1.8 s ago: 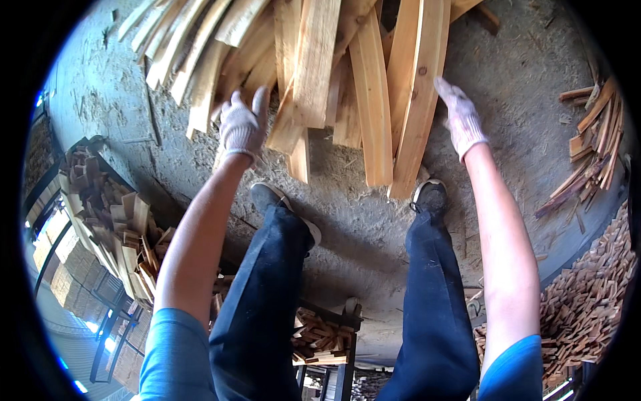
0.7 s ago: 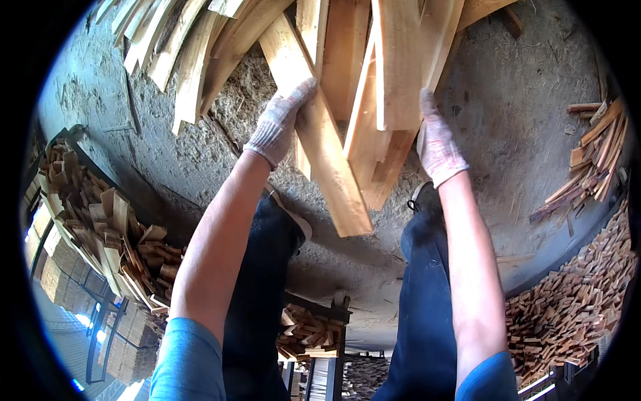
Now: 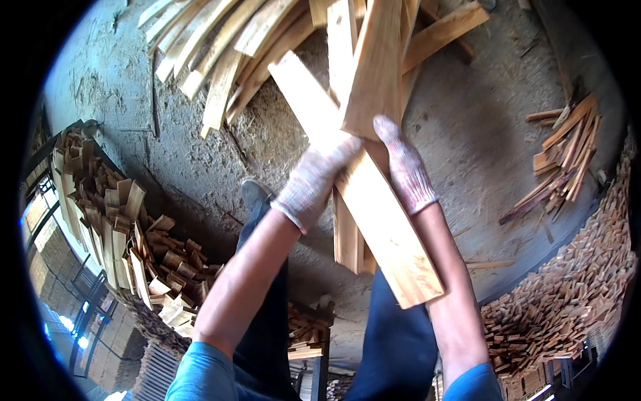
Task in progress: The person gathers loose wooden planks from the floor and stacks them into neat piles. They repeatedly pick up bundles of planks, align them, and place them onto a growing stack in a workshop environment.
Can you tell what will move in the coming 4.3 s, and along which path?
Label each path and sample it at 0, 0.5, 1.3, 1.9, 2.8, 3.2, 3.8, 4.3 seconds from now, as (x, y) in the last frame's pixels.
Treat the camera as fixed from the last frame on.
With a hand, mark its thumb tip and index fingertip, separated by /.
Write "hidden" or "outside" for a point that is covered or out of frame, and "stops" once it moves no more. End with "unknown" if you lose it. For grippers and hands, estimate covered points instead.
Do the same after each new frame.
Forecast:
bundle of wooden planks: (366, 160) (451, 278) (436, 258) (384, 310) (132, 270) stops
left hand: (352, 142)/(358, 140) (463, 340)/(432, 319) (458, 244)/(442, 246) (399, 364)/(362, 309) (211, 334)/(187, 316) (291, 339)/(270, 299) (274, 223)/(260, 186) (274, 233)/(267, 194)
right hand: (378, 117)/(367, 123) (475, 305)/(466, 304) (459, 262)/(442, 261) (419, 350)/(422, 324) (290, 274)/(321, 256) (398, 218)/(414, 178) (220, 58)/(212, 53) (207, 62)/(211, 58)

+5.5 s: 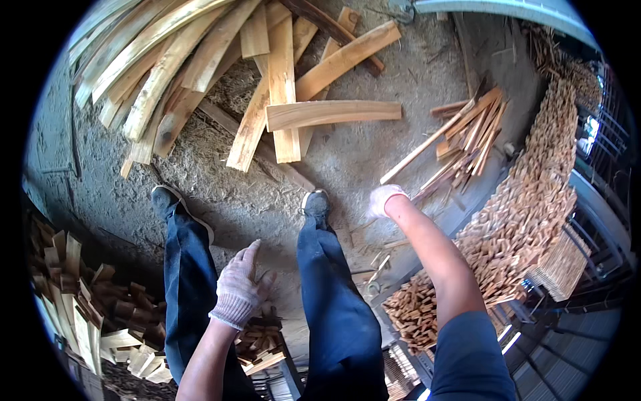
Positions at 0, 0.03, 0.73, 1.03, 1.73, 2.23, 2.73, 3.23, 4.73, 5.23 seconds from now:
wide pale wooden plank: (334, 112) (334, 112) (337, 122) (306, 95) (236, 94) stops
dark bark-covered strip: (335, 30) (335, 30) (335, 30) (335, 30) (335, 30) (322, 23) (413, 47) (378, 165) (401, 155) (401, 155)
thin pale wood strip: hidden hidden hidden hidden hidden hidden hidden hidden (168, 195) (347, 232)
left hand: (274, 274)/(256, 242) (275, 276)/(258, 244) (280, 271)/(265, 240) (279, 267)/(263, 236) (278, 272)/(258, 237) (277, 284)/(253, 241) (279, 255)/(255, 219) (157, 118)/(149, 95) (163, 220)/(151, 220) (339, 316)/(306, 297)
right hand: (369, 211)/(372, 200) (359, 209)/(365, 198) (324, 115)/(327, 120) (313, 98)/(332, 113) (260, 89)/(267, 101) (332, 46)/(342, 33) (432, 52)/(427, 43) (369, 185)/(372, 177) (270, 202)/(269, 194) (309, 263)/(302, 264)

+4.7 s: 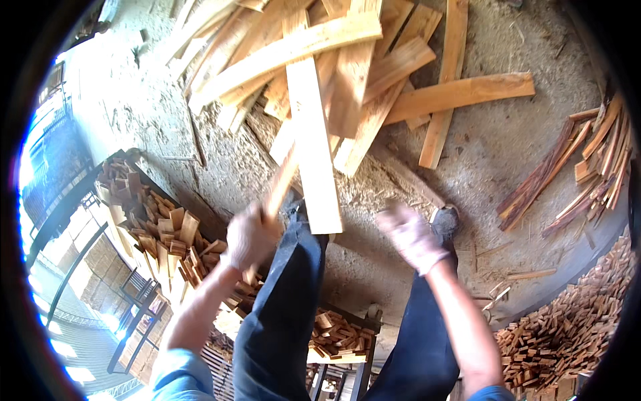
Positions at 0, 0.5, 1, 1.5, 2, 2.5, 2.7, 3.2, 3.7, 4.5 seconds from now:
thin pale wood strip: (275, 200) (406, 251) (561, 157) (562, 172) stops
large bundle of wooden planks: hidden hidden (334, 91) (334, 91) (333, 99) (338, 102) (336, 104) (344, 115) (359, 137) (473, 326)
left hand: (274, 219)/(262, 217) (417, 349)/(395, 320) (296, 186)/(267, 156) (273, 76)/(248, 57) (299, 86)/(282, 81) (307, 66)/(283, 63) (304, 69)/(295, 72) (315, 72)/(312, 78) (343, 102)/(345, 96) (476, 341)/(454, 330)
right hand: (378, 219)/(385, 206) (398, 294)/(394, 292) (530, 197)/(534, 186) (417, 119)/(440, 124) (382, 156)/(417, 137) (393, 99)/(406, 115) (372, 126)/(394, 141) (398, 104)/(396, 111) (415, 128)/(398, 124) (515, 336)/(495, 327)

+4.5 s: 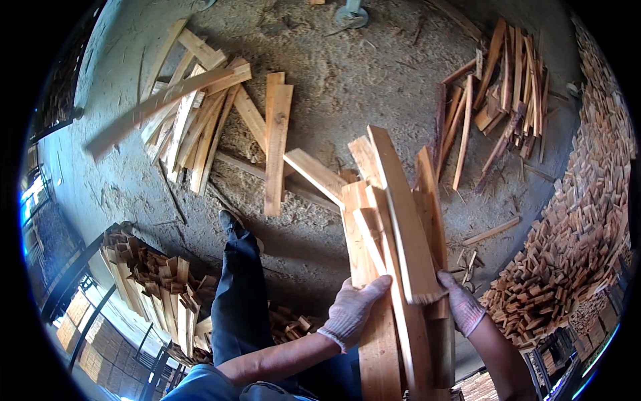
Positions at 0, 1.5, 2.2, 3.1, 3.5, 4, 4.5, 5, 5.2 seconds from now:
large bundle of wooden planks: (396, 276) (361, 249) (383, 256) (360, 325) (318, 361) (299, 388) (313, 364) (311, 367) (306, 368)
left hand: (382, 278)/(372, 280) (334, 258)/(350, 252) (358, 268)/(372, 255) (376, 358)/(378, 328) (364, 391)/(363, 361) outside/(343, 388) (383, 341)/(386, 327) (348, 344)/(351, 341) (347, 345)/(351, 343)
right hand: (438, 272)/(427, 275) (381, 264)/(381, 265) (405, 268)/(403, 267) (401, 387)/(409, 355) outside/(386, 396) outside (335, 362)/(314, 359) (318, 363)/(305, 356) (298, 363)/(288, 356)

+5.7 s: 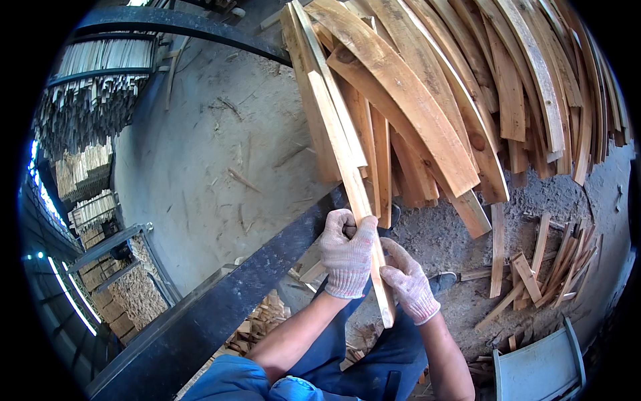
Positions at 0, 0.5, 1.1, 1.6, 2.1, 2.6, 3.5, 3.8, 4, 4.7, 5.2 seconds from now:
large bundle of wooden planks: (401, 105) (426, 113) (409, 104) (408, 96) (414, 101) (414, 101) (414, 101) hidden hidden hidden hidden
narrow wooden plank: (356, 190) (334, 106) (335, 119) (356, 134) (363, 136) (363, 136) hidden hidden hidden hidden hidden
rough wooden plank: hidden hidden hidden hidden hidden (495, 250) (495, 250) (495, 250) (495, 250) (479, 255) (484, 249)
knotted wooden plank: hidden hidden hidden hidden hidden (527, 277) (527, 277) (527, 277) (522, 268) (511, 266) (477, 251)
left hand: (370, 219)/(358, 225) (322, 131)/(293, 126) (364, 156)/(339, 154) (373, 148)/(327, 112) (307, 163)/(292, 151) (351, 264)/(348, 248) (464, 323)/(459, 309) (483, 282)/(472, 264) (495, 250)/(475, 234) (482, 270)/(478, 261) (490, 273)/(479, 261)
right hand: (379, 268)/(386, 243) (450, 160)/(476, 124) (444, 208)/(461, 193) (444, 157)/(464, 129) (429, 221)/(450, 207) (404, 290)/(417, 280) (491, 328)/(508, 317) (515, 290)/(534, 276) (520, 279)/(534, 272) (499, 291)/(510, 288) (516, 278)/(536, 271)

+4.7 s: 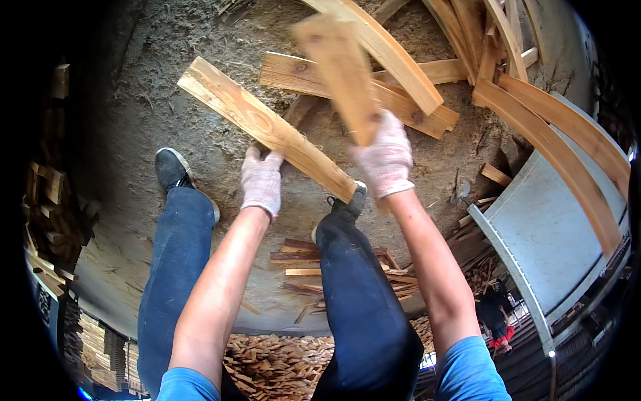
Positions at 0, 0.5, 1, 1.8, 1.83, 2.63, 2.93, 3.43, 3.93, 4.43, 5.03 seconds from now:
rough wooden plank: (268, 125) (284, 106) (288, 132) stops
knotted wooden plank: (346, 85) (265, 124) (258, 134) stops
long wooden plank: (386, 50) (363, 25) (323, 44) (332, 113) (332, 113) (310, 104) (310, 104) hidden hidden hidden hidden
short wooden plank: (397, 159) (397, 159) (397, 159) (402, 147) (403, 148) (313, 142) stops
bark-speckled wooden plank: hidden hidden hidden hidden hidden (376, 63) (376, 63) (355, 52) (297, 147) (282, 152) (261, 140)
broad wooden plank: hidden hidden hidden hidden hidden (357, 10) (357, 10) (357, 10) (357, 10) (357, 10) (356, 69)
left hand: (279, 145)/(269, 138) (281, 142)/(264, 138) (338, 121)/(322, 88) (309, 99)/(324, 76) (309, 99)/(322, 77) (259, 253)/(247, 208) (340, 261)/(327, 224) (369, 72)/(358, 74) (310, 157)/(302, 155) (308, 171)/(283, 148) (381, 96)/(368, 74)
right hand: (353, 145)/(375, 120) (375, 93)/(407, 51) (384, 94)/(398, 71) (386, 160)/(415, 153) (386, 162)/(413, 152) (394, 218)/(415, 174) (454, 117)/(477, 71) (378, 44)/(396, 39) (334, 147)/(347, 133) (417, 81)/(413, 67) (421, 23)/outside

